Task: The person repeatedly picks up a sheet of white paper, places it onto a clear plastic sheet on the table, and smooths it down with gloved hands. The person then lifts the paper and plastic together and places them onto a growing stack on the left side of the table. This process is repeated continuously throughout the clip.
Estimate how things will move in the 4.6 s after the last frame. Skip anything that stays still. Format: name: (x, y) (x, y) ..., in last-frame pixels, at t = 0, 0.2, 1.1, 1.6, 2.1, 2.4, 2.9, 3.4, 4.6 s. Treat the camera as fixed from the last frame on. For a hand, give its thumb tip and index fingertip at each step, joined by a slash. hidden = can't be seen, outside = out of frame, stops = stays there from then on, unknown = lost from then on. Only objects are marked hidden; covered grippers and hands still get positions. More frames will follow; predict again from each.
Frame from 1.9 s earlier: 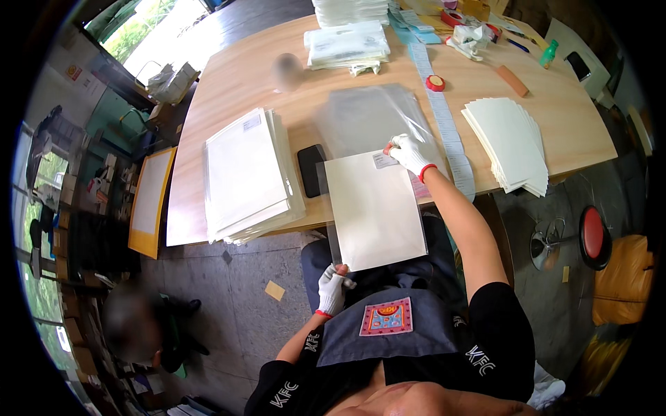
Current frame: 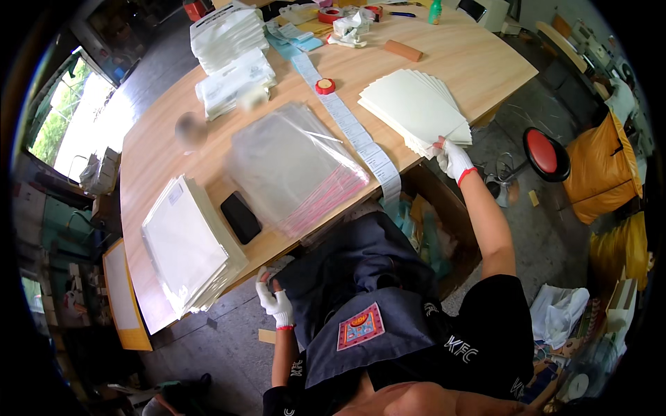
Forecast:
white paper sheet: (420, 106) (434, 99) (350, 202) (342, 204) (327, 201) (295, 187) (290, 189) (301, 192) (298, 200)
clear plastic sleeve: (291, 166) (291, 166) (284, 167) (299, 182) (304, 190) (295, 191) (290, 193) (303, 197) (298, 203)
left hand: (275, 280)/(267, 272) (292, 234)/(287, 219) (265, 205)/(265, 195) (292, 222)/(289, 199) (319, 237)/(322, 231) (314, 250)/(319, 246) (304, 256)/(311, 257) (294, 264)/(300, 264) (327, 251)/(331, 247)
right hand: (442, 134)/(436, 138) (453, 118)/(451, 119) (401, 215)/(395, 211) (389, 227)/(383, 228) (375, 222)/(369, 219) (347, 239)/(337, 233) (313, 257)/(315, 251) (468, 225)/(467, 221) (400, 198)/(400, 188)

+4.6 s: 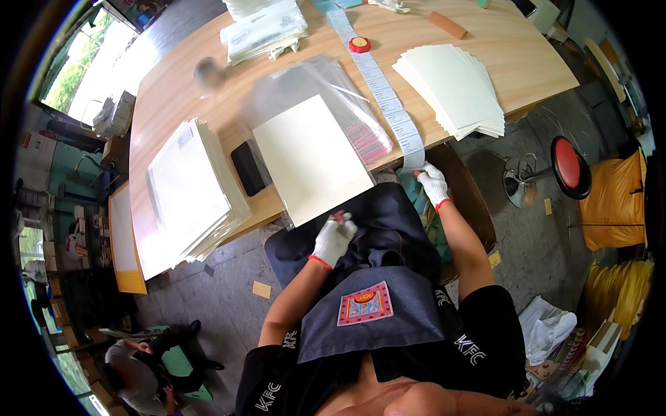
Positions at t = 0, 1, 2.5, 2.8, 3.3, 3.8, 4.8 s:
white paper sheet: (312, 159) (309, 159) (175, 187) (186, 185) stops
clear plastic sleeve: (312, 162) (309, 162) (176, 189) (186, 187) stops
white paper sheet: (456, 87) (456, 87) (456, 87) (456, 87) (455, 86) (455, 98) (365, 157)
small white label sticker: hidden (380, 193) (169, 138) (184, 136) stops
left hand: (335, 216)/(339, 212) (305, 217)/(310, 220) (170, 252)/(162, 239) (187, 270)/(173, 266) (259, 256)/(250, 246) (283, 240)/(282, 231) (279, 160)/(282, 151)
right hand: (417, 174)/(420, 164) (395, 193)/(389, 187) (224, 195)/(234, 197) (292, 162)/(287, 165) (462, 126)/(458, 131) (458, 135)/(452, 143) (418, 168)/(410, 158)

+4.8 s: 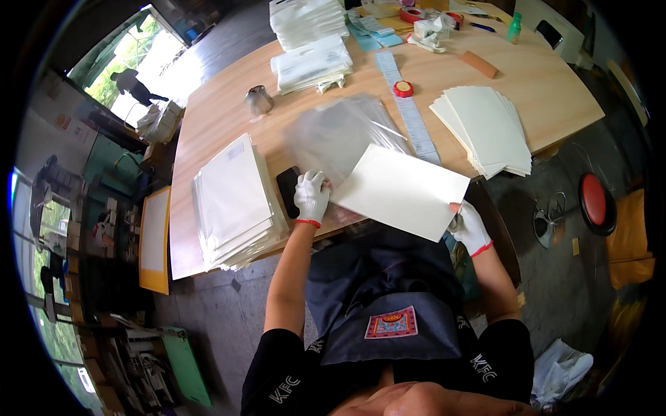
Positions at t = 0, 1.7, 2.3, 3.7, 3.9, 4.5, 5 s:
white paper sheet: (402, 191) (358, 178) (363, 182) (352, 189) (352, 189) (352, 189) (356, 218)
clear plastic sleeve: (343, 154) (357, 182) (364, 188) (351, 192) (351, 192) (351, 192) (354, 219)
long blue strip of labels: (419, 135) (419, 135) (419, 135) (423, 147) (423, 147) (426, 152) (423, 145)
small white label sticker: hidden hidden hidden hidden hidden (450, 231) (369, 184)
left hand: (322, 187)/(325, 179) (349, 247)/(355, 249) (335, 250)/(343, 256) (384, 246)/(389, 238) (431, 227)/(434, 231) (415, 239)/(419, 237) (328, 277)/(329, 279)
right hand: (450, 204)/(443, 195) (362, 249)/(363, 244) (496, 248)/(500, 246) (445, 221)/(448, 208) (452, 240)/(453, 215) (449, 232)/(452, 225) (372, 175)/(371, 178)

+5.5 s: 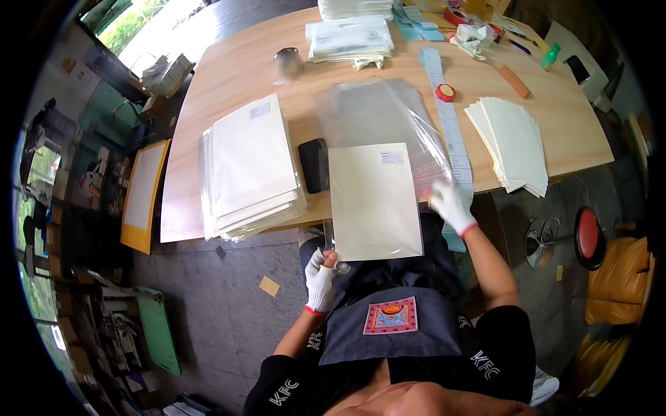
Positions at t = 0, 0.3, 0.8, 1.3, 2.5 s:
white paper sheet: (375, 203) (329, 181) (250, 162) stops
clear plastic sleeve: (373, 204) (329, 182) (250, 164) stops
white paper sheet: (513, 141) (513, 141) (513, 141) (518, 145) (440, 217)
small white label sticker: (391, 158) (344, 140) (257, 114) stops
left hand: (332, 254)/(335, 255) (286, 243)/(291, 251) (213, 238)/(202, 234) (291, 255)/(285, 247) (357, 173)/(363, 162)
right hand: (425, 194)/(435, 197) (377, 222)/(384, 228) (321, 172)/(322, 182) (513, 183)/(507, 183) (494, 228)/(479, 219)

